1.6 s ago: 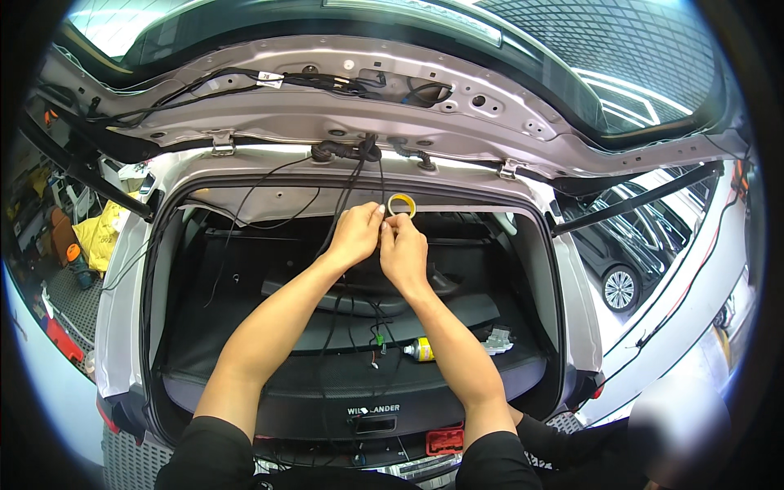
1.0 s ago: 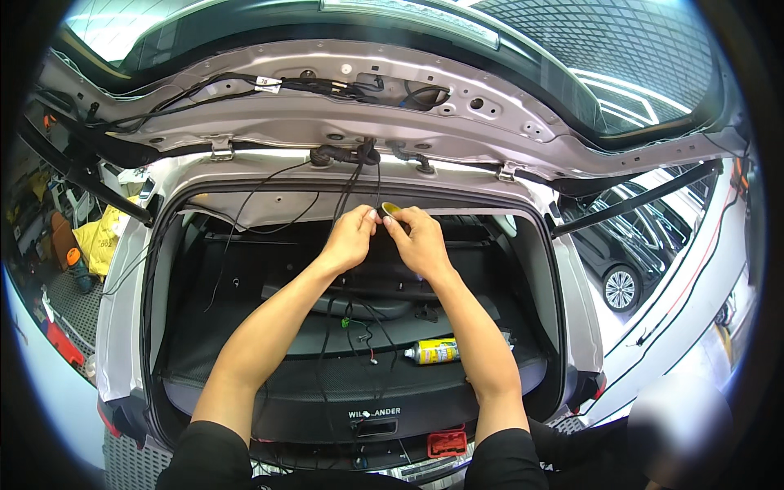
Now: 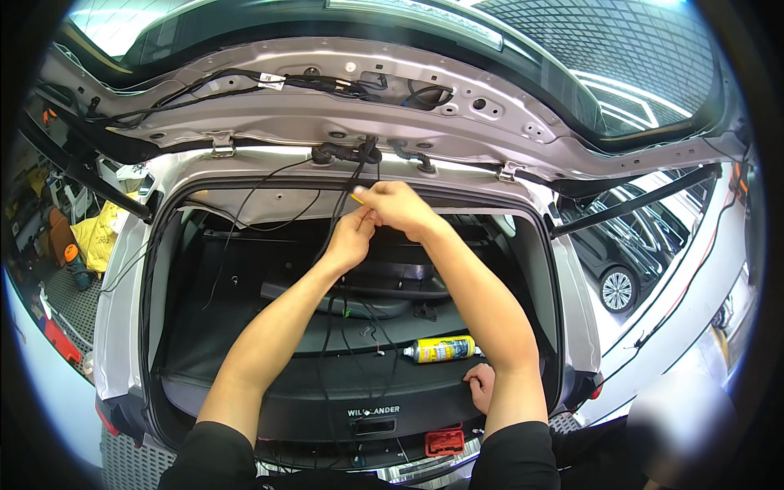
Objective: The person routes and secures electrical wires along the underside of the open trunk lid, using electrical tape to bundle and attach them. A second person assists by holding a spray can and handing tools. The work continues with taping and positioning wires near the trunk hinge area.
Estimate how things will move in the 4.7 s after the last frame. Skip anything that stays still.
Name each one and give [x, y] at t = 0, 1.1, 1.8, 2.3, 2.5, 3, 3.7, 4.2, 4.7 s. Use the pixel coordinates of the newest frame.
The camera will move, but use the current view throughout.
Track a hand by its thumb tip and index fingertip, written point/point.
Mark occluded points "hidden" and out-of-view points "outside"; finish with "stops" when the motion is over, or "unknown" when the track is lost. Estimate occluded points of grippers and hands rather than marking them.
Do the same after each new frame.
black tape roll with yellow core: [359, 196] [358, 202] [365, 198] [387, 210] [390, 233] [379, 242] [362, 226] [385, 244] [352, 226]
black cable with green and white connectors: [374, 223] [367, 222] [370, 223] [377, 228] [374, 232] [365, 241] [363, 239] [367, 245] [369, 246]
left hand: [375, 211]/[378, 225] [368, 210]/[376, 224] [369, 210]/[373, 215] [373, 209]/[378, 223] [373, 214]/[373, 222] [363, 229]/[365, 236] [368, 231]/[369, 231] [364, 233]/[364, 246] [362, 243]/[369, 243]
right hand: [360, 188]/[363, 204] [370, 202]/[369, 196] [380, 198]/[378, 190] [395, 200]/[385, 224] [407, 216]/[396, 241] [385, 223]/[381, 239] [380, 230]/[377, 208] [398, 227]/[392, 249] [367, 234]/[362, 224]

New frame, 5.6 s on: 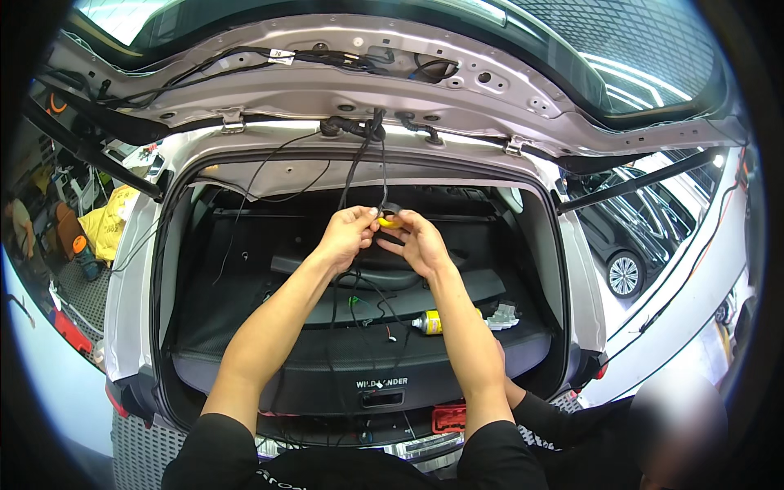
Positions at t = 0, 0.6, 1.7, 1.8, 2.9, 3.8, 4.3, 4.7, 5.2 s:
black tape roll with yellow core: [390, 218] [362, 197] hidden hidden [424, 340] stops
yellow spray can: [432, 322] [432, 322] [432, 322] [432, 322] [432, 322] [417, 313] [235, 347] [289, 385] [189, 319]
black cable with green and white connectors: [375, 220] [375, 217] [388, 196] [388, 197] [371, 212] [376, 222] stops
left hand: [374, 210]/[379, 214] [375, 210]/[375, 206] [388, 194]/[388, 198] [390, 193]/[389, 196] [383, 194]/[372, 207] [261, 353]/[265, 347] [323, 436]/[327, 394] [320, 421]/[364, 423] [351, 401]/[356, 376]
right hand: [402, 211]/[391, 216] [390, 191]/[391, 181] [394, 195]/[401, 211] [395, 195]/[402, 211] [422, 348]/[426, 340] [446, 323]/[453, 299] [398, 378]/[434, 349] [345, 403]/[392, 338] [343, 349]/[386, 312]

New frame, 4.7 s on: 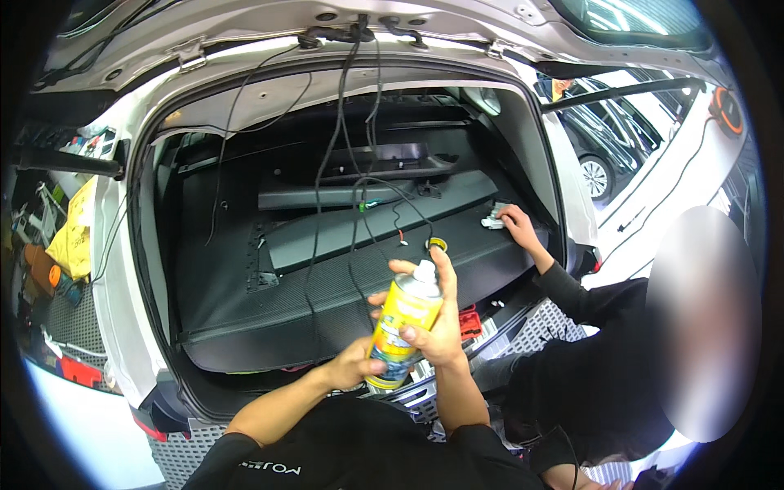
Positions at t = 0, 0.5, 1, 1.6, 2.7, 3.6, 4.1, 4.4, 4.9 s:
yellow spray can: [403, 328] [379, 289] [434, 145] [423, 147] [419, 60] [411, 60] [419, 61] [409, 60] [461, 105]
thin black pull wire: [270, 59] [270, 59] [270, 59] [270, 59] [270, 59] [288, 55] stops
left hand: [374, 361]/[409, 349] [392, 329]/[386, 300] [284, 302]/[279, 288] [278, 311]/[277, 307] [264, 170]/[261, 157] [292, 56]/[287, 57] stops
right hand: [404, 331]/[427, 249] [378, 273]/[411, 222] [419, 136]/[446, 98] [405, 153]/[426, 115] [389, 47]/[404, 19] [383, 45]/[396, 19] [393, 43]/[407, 18] [384, 41]/[399, 17] [431, 97]/[447, 61]

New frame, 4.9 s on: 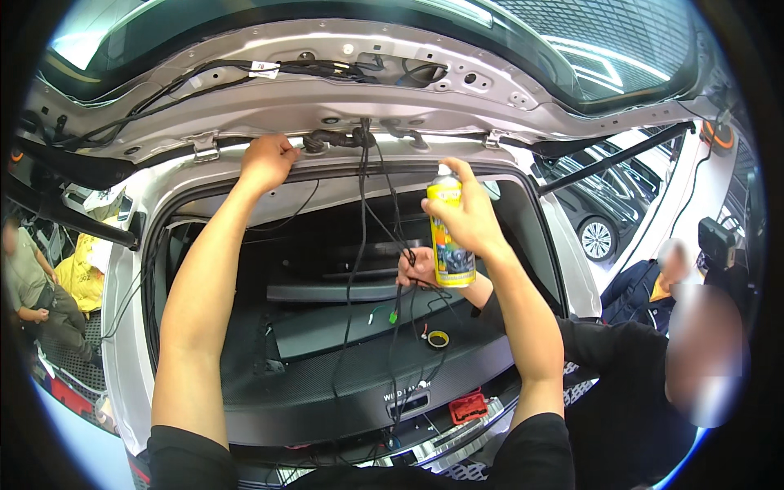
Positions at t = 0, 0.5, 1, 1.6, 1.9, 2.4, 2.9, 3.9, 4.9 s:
yellow spray can: [450, 230] [479, 269] [438, 200] [482, 417] [453, 438] [424, 423] [424, 432] [433, 428] [412, 426]
thin black pull wire: [295, 151] [293, 150] [285, 153] [249, 152] [209, 141] [231, 159] [194, 183] hidden [224, 242]
left hand: [298, 151]/[288, 155] [295, 151]/[285, 156] [287, 155]/[277, 159] [245, 158]/[242, 157] [208, 143]/[212, 144] [230, 161]/[224, 168] [195, 184]/[188, 191] [161, 200]/[160, 188] [222, 247]/[214, 247]
right hand: [427, 205]/[442, 165] [466, 227]/[490, 189] [421, 166]/[448, 131] [468, 410]/[501, 377] [442, 433]/[469, 419] [413, 424]/[432, 414] [418, 450]/[443, 430] [425, 416]/[430, 415] [464, 238]/[458, 228]

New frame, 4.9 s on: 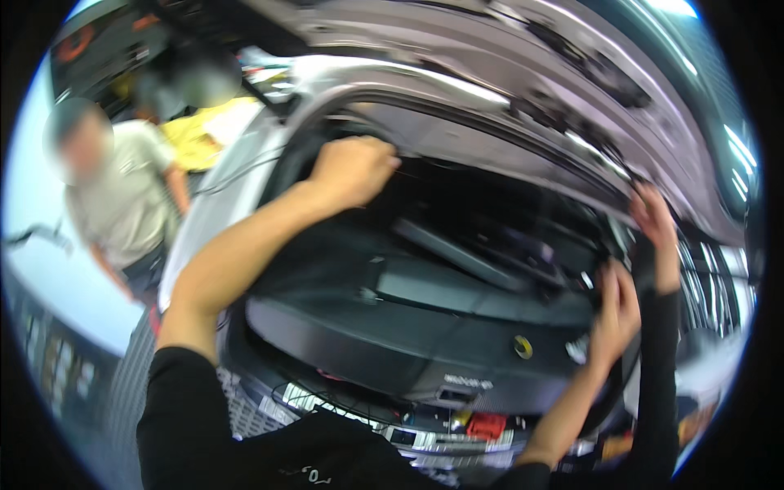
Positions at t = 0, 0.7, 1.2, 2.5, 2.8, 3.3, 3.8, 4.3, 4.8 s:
black cable with green and white connectors: hidden hidden hidden [601, 132] [589, 138] [597, 144] [594, 138] [584, 127] [600, 136]
thin black pull wire: [397, 157] [505, 113] [517, 103] [477, 100] [448, 93] [432, 94] [415, 86] [503, 108] [513, 111]
left hand: [393, 161]/[383, 156] [511, 120]/[491, 115] [510, 119]/[503, 116] [477, 103]/[463, 102] [450, 96]/[433, 96] [434, 95]/[420, 95] [412, 87]/[398, 87] [499, 109]/[485, 101] [510, 113]/[501, 109]
right hand: [614, 275]/[612, 264] [599, 145]/[601, 133] [608, 155]/[610, 143] [586, 136]/[588, 134] [572, 141]/[576, 122] [586, 150]/[590, 157] [581, 141]/[588, 153] [579, 138]/[575, 131] [587, 138]/[582, 121]

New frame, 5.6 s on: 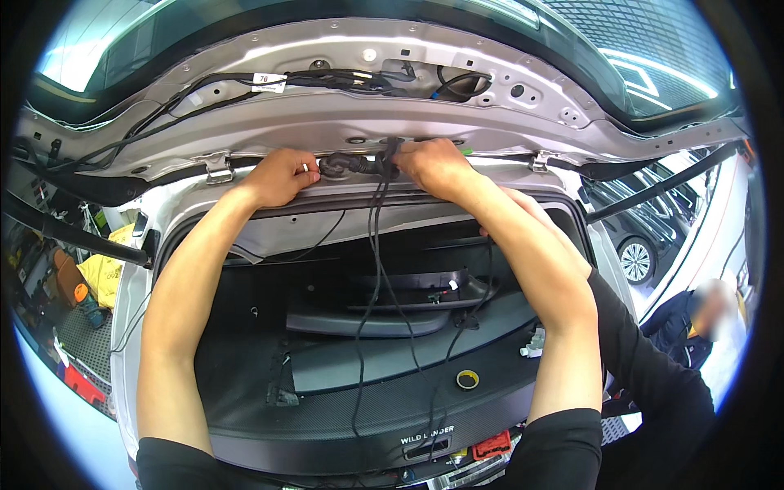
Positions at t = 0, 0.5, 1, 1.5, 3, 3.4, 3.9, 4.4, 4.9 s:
black cable with green and white connectors: [407, 157] [404, 157] [408, 154] [398, 160] [423, 165] [422, 158] [410, 153] [404, 163] [404, 169]
thin black pull wire: [316, 173] [308, 172] [304, 172] [306, 172] [271, 174] [300, 174] [316, 171] stops
left hand: [318, 177]/[311, 176] [305, 177]/[301, 175] [302, 176]/[299, 175] [306, 176]/[301, 175] [266, 179]/[264, 177] [297, 176]/[297, 164] [317, 172]/[308, 172] stops
right hand: [410, 168]/[396, 163] [396, 168]/[402, 167] [383, 175]/[407, 163] [381, 165]/[394, 154] [419, 174]/[420, 154] [416, 166]/[416, 148] [408, 155]/[399, 136] [389, 171]/[400, 153] [395, 165]/[405, 147]

